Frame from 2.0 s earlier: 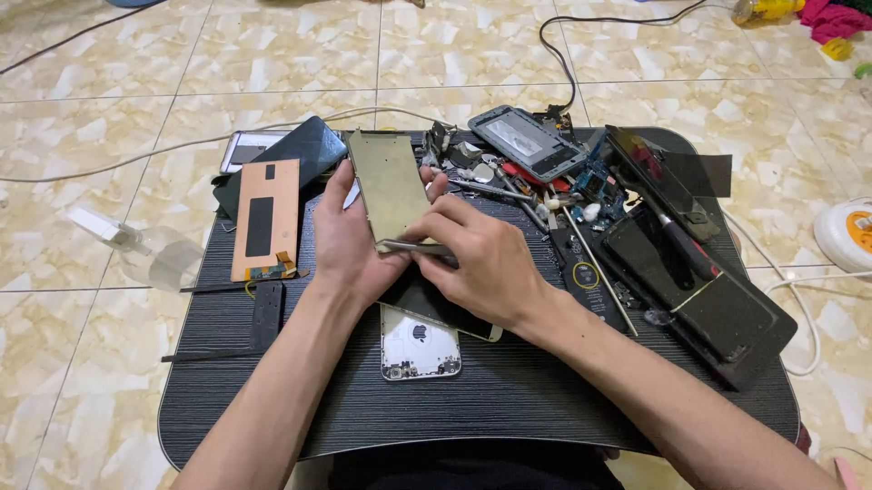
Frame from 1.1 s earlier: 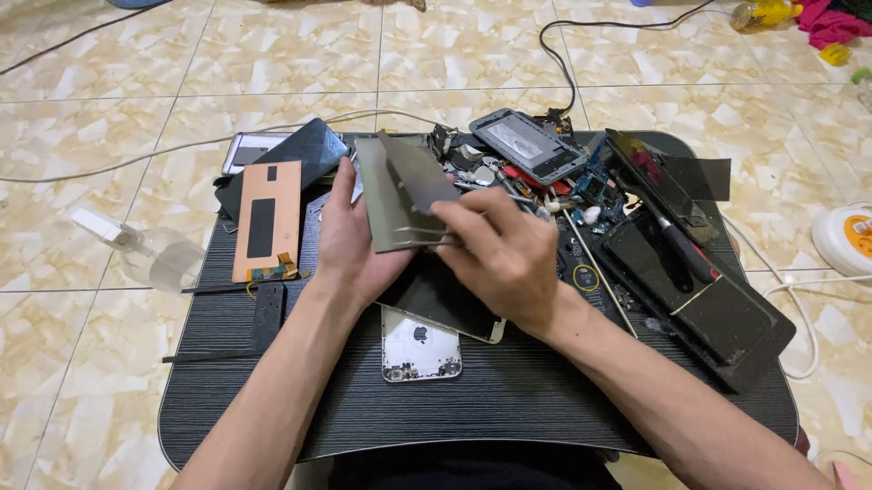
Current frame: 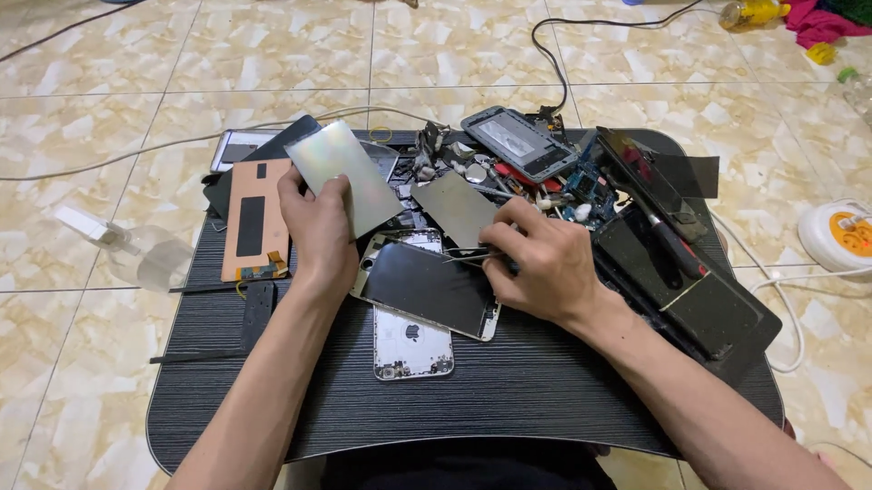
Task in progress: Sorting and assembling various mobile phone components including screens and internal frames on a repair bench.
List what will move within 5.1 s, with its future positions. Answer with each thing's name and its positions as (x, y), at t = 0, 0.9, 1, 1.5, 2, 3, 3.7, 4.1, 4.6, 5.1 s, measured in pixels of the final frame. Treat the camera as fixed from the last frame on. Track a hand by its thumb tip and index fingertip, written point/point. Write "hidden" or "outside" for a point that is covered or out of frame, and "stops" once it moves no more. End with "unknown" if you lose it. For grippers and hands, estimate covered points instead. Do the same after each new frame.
thin silver metal backplate: (456, 208) (482, 217) stops
iridescent grey-green backlight sheet: (345, 178) (335, 166) (331, 160) (345, 164) (350, 169) (379, 147) (374, 143) (413, 149) (419, 149) (464, 150)
white-framed phone screen: (426, 287) (419, 283) (419, 277) (420, 281) (424, 255) (418, 231) (403, 226) (414, 237) (416, 236) (402, 227)
metal tweezers: (473, 255) (444, 288) (443, 286) (446, 292) (452, 272) (515, 252) (518, 265) (486, 225) (472, 236) hidden
left hand: (344, 177)/(307, 161) (304, 168)/(297, 151) (297, 164)/(295, 145) (323, 148)/(289, 127) (354, 143)/(286, 108) (374, 165)/(398, 198) (354, 155)/(374, 182) (372, 151)/(388, 177) (379, 151)/(393, 180) (364, 147)/(403, 162)
right hand: (492, 250)/(482, 243) (420, 326)/(431, 258) (421, 323)/(432, 256) (414, 316)/(443, 267) (416, 295)/(461, 257) (506, 207)/(504, 222) (507, 266)/(498, 264) (474, 188)/(468, 197) (443, 213)/(437, 209) (509, 167)/(498, 160)

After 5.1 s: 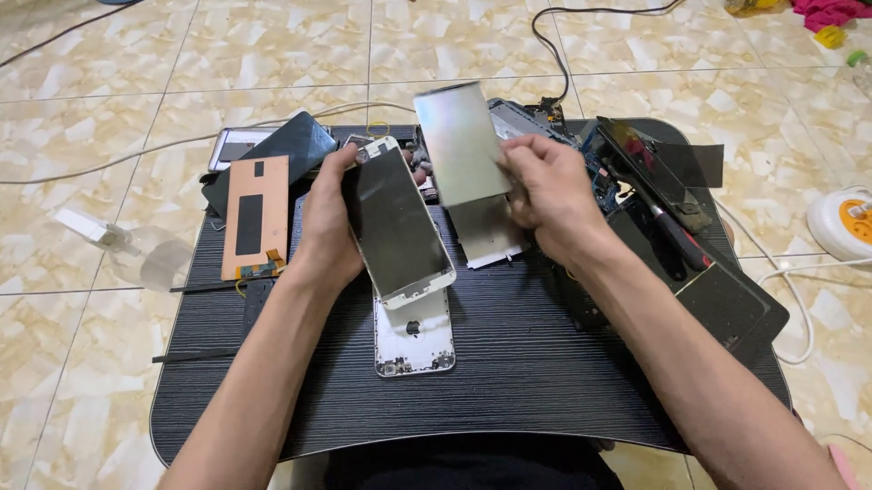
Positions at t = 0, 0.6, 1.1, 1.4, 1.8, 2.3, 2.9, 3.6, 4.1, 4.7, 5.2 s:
iridescent grey-green backlight sheet: (461, 143) (433, 249) (412, 265) (403, 235) (408, 236) (430, 243) (423, 251) (416, 239) (399, 203) (431, 248) (416, 218)
white-framed phone screen: (396, 222) (392, 293) (412, 323) (430, 295) (436, 299) (423, 254) (423, 251) (416, 239) (396, 204) (429, 253) (416, 221)
metal tweezers: hidden hidden hidden (489, 159) (481, 171) (489, 163) (474, 175) (480, 173) (472, 195) (479, 147) (532, 163)
left hand: (358, 142)/(399, 157) (397, 178)/(413, 201) (430, 194)/(443, 213) (430, 198)/(429, 193) (426, 198)/(419, 195) (439, 204)/(435, 195) (441, 214)/(432, 193) (427, 192)/(419, 175) (380, 170)/(383, 144) (438, 209)/(465, 243) (443, 203)/(437, 187)
right hand: (506, 159)/(495, 153) (443, 186)/(445, 174) (428, 164)/(431, 153) (487, 131)/(464, 169) (436, 196)/(452, 187) (449, 193)/(456, 184) (439, 203)/(444, 191) (440, 198)/(452, 189) (445, 214)/(452, 220) (429, 190)/(446, 177) (529, 171)/(526, 159)

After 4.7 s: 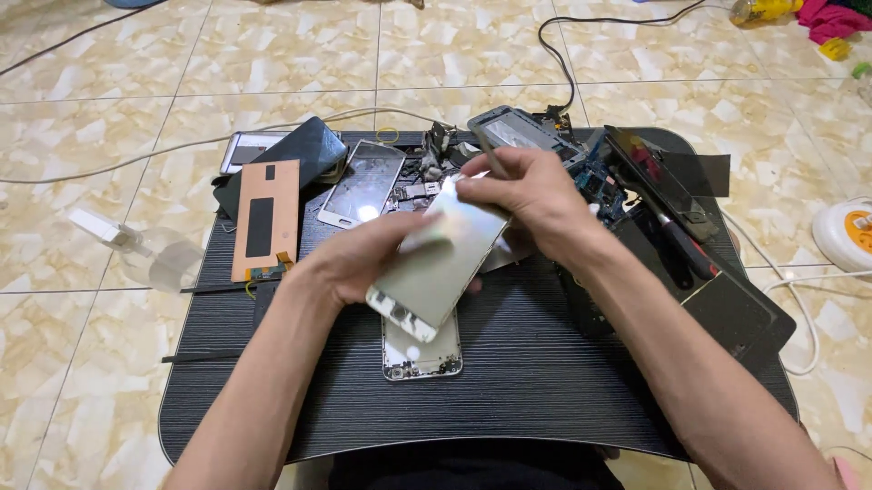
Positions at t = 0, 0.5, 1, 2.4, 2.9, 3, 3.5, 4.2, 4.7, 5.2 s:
thin silver metal backplate: (503, 248) (503, 248) (503, 248) (503, 248) (503, 248) (503, 248) (503, 248) (503, 248) (503, 248) (475, 208)
iridescent grey-green backlight sheet: (441, 252) (427, 223) (420, 223) (427, 239) (425, 242) (429, 242) (430, 241) (432, 245) (408, 223) (401, 215)
white-framed phone screen: (439, 257) (427, 225) (420, 225) (427, 242) (425, 242) (429, 242) (430, 241) (432, 247) (407, 224) (401, 218)
metal tweezers: (492, 154) (542, 170) (550, 175) (544, 172) (570, 194) stops
left hand: (449, 214)/(474, 248) (455, 208)/(447, 192) (420, 161)/(434, 174) (424, 161)/(441, 192) (422, 164)/(432, 195) (421, 166)/(430, 194) (417, 169)/(429, 197) (420, 175)/(430, 196) (385, 151)/(404, 173) (355, 148)/(387, 168)
right hand: (441, 194)/(457, 183) (538, 177)/(535, 166) (547, 188)/(544, 173) (534, 171)/(535, 163) (442, 184)/(438, 190) (444, 184)/(438, 186) (452, 182)/(443, 187) (449, 177)/(445, 187) (474, 198)/(499, 165) (482, 232)/(497, 171)

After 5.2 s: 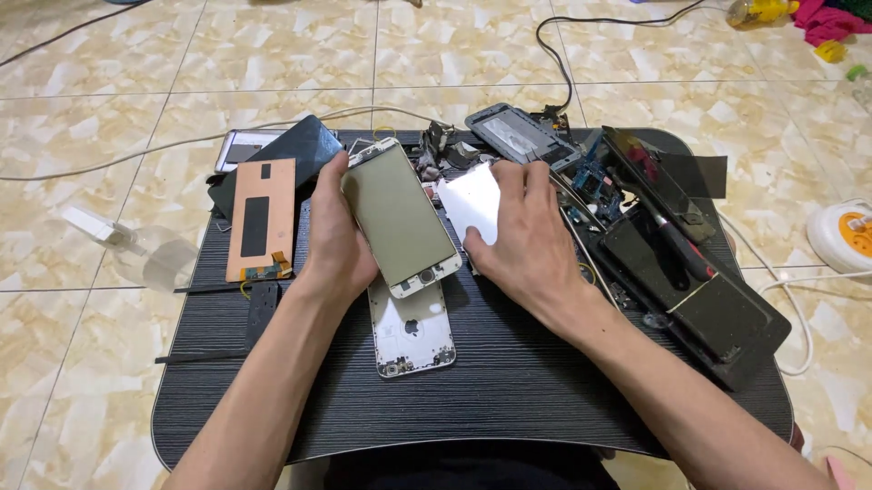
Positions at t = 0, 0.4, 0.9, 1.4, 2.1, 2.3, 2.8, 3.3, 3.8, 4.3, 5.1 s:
thin silver metal backplate: (474, 208) (487, 205) (482, 181) (489, 217) hidden hidden hidden hidden hidden hidden (487, 225)
iridescent grey-green backlight sheet: (399, 215) (401, 212) (408, 209) (406, 205) (434, 232) (441, 239) (479, 204) (465, 259) (448, 239) (450, 247) (418, 216)
white-framed phone screen: (399, 218) (401, 215) (408, 211) (406, 208) (435, 235) (441, 242) (421, 231) (441, 242) (447, 237) (450, 244) (418, 217)
left hand: (353, 147)/(385, 167) (343, 152)/(392, 159) (375, 150)/(398, 151) (390, 162)/(411, 153) (384, 163)/(443, 165) (391, 167)/(451, 166) (379, 162)/(444, 166) (401, 167)/(452, 168) (393, 167)/(459, 163) (434, 200)/(446, 195) (432, 189)/(429, 160)
right hand: (480, 232)/(496, 171) (503, 194)/(523, 155) (511, 174)/(532, 148) (513, 202)/(508, 181) (415, 211)/(422, 164) (417, 215)/(429, 174) (464, 147)/(472, 117) (401, 181)/(427, 160) (436, 204)/(435, 159) (443, 204)/(437, 173) (491, 196)/(503, 163)

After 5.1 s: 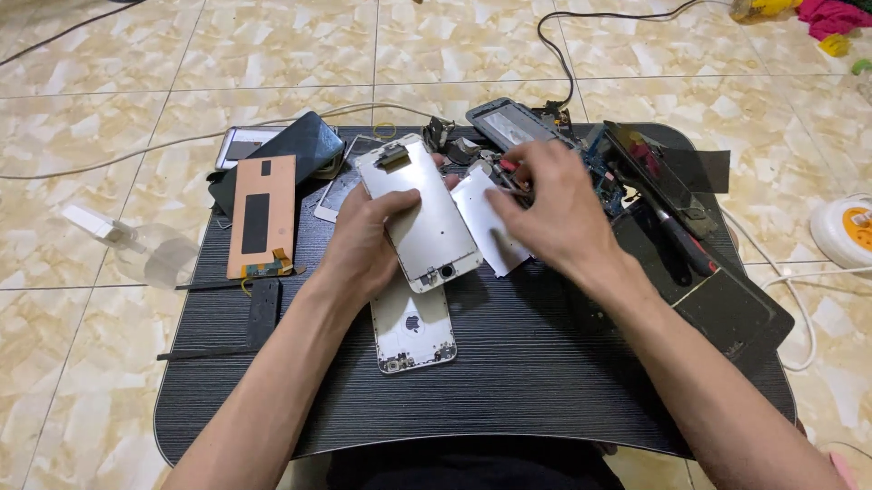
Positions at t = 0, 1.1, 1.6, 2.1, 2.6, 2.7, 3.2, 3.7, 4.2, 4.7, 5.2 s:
thin silver metal backplate: (489, 220) hidden (441, 199) (443, 203) (442, 234) (442, 234) (448, 223) (444, 221) (440, 219) (427, 212) (427, 211)
white-framed phone screen: (420, 212) (420, 215) (434, 197) (436, 201) (442, 233) (442, 233) (446, 224) (442, 221) (439, 220) (424, 212) (425, 211)
left hand: (433, 184)/(430, 155) (360, 165)/(417, 150) (423, 172)/(459, 177) (433, 199)/(447, 185) (427, 196)/(434, 193) (428, 199)/(433, 195) (429, 178)/(434, 165) (423, 177)/(434, 164) (413, 173)/(439, 163) (398, 178)/(430, 153) (419, 198)/(422, 156)
right hand: (493, 192)/(505, 158) (482, 187)/(474, 197) (427, 222)/(414, 227) (409, 250)/(412, 243) (458, 210)/(456, 195) (459, 213)/(456, 196) (483, 192)/(475, 171) (468, 218)/(473, 181) (468, 213)/(469, 181) (461, 232)/(459, 193) (460, 221)/(463, 192)

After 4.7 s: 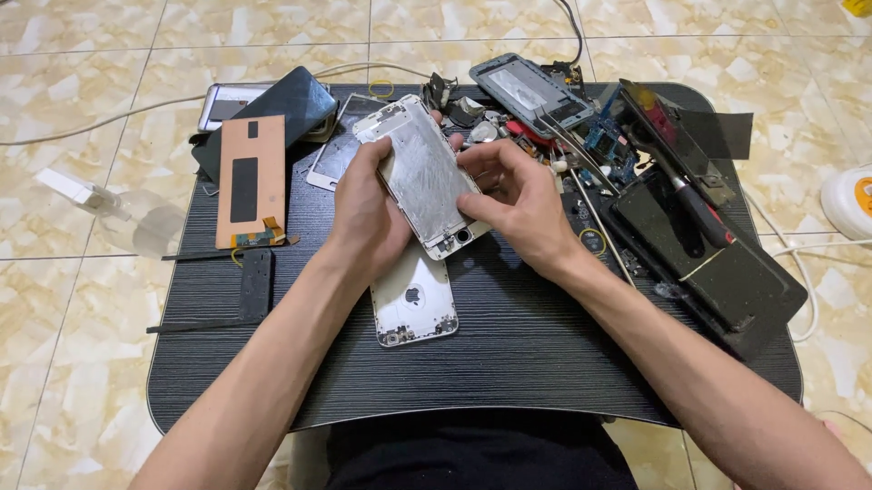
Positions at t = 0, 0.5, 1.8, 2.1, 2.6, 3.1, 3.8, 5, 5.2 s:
left hand: (393, 140)/(429, 113) (416, 163)/(420, 116) (350, 134)/(423, 119) (347, 129)/(418, 113) (337, 126)/(413, 109) (407, 142)/(415, 123) (403, 141)/(415, 121) (426, 145)/(431, 120) (425, 142)/(435, 121)
right hand: (461, 201)/(460, 158) (461, 189)/(465, 156) (439, 228)/(447, 171) (449, 225)/(443, 173) (445, 220)/(438, 178) (463, 199)/(453, 166) (461, 196)/(460, 185) (456, 191)/(469, 174) (451, 191)/(457, 182)

